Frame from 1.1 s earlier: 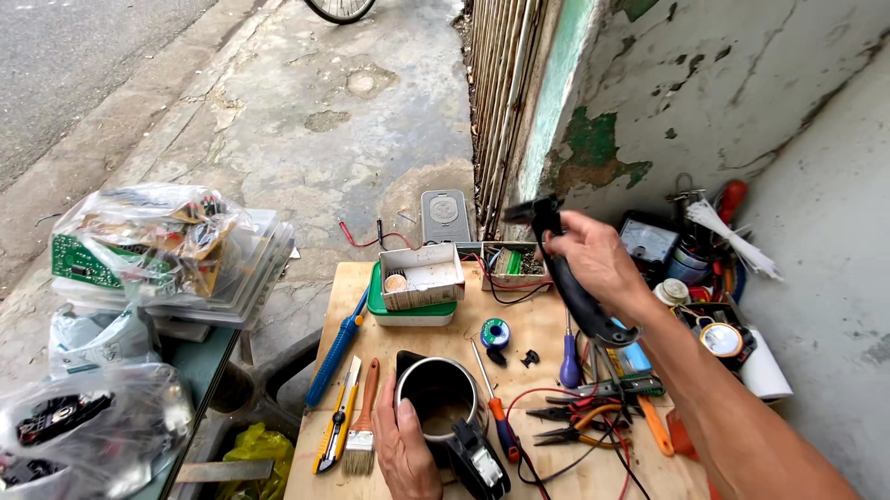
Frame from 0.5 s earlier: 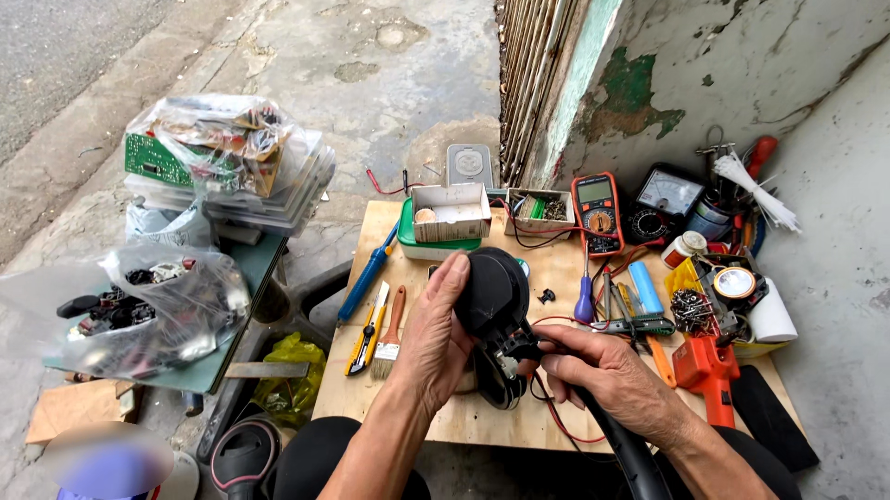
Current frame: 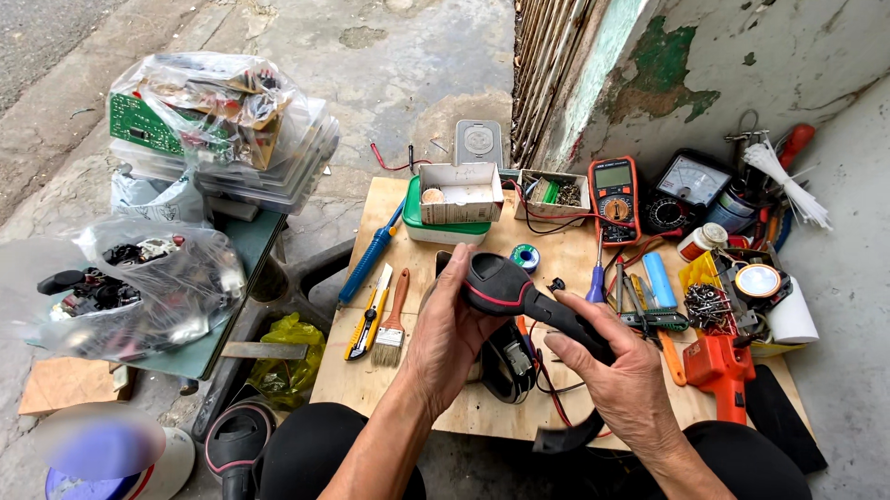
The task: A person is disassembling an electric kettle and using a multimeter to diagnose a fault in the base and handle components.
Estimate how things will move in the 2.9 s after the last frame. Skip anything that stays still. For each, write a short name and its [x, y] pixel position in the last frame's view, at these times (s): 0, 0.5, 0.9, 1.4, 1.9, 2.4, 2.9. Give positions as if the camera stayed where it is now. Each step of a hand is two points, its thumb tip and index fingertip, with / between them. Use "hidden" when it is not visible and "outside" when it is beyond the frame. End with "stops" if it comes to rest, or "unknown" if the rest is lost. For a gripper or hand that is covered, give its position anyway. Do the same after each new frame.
black kettle lid and handle assembly with red trim: [535, 306] [519, 304] [512, 312] [498, 306] [526, 290] [688, 265] [726, 231]
left hand: [462, 250]/[492, 255] [477, 249]/[464, 222] [495, 264]/[482, 231] [466, 249]/[451, 218] [476, 239]/[463, 210] [648, 206]/[641, 192] [587, 358]/[568, 326]
right hand: [551, 341]/[556, 297] [527, 345]/[538, 299] [520, 356]/[536, 318] [533, 380]/[554, 342] [574, 357]/[590, 312] [671, 285]/[697, 230] [712, 239]/[733, 207]

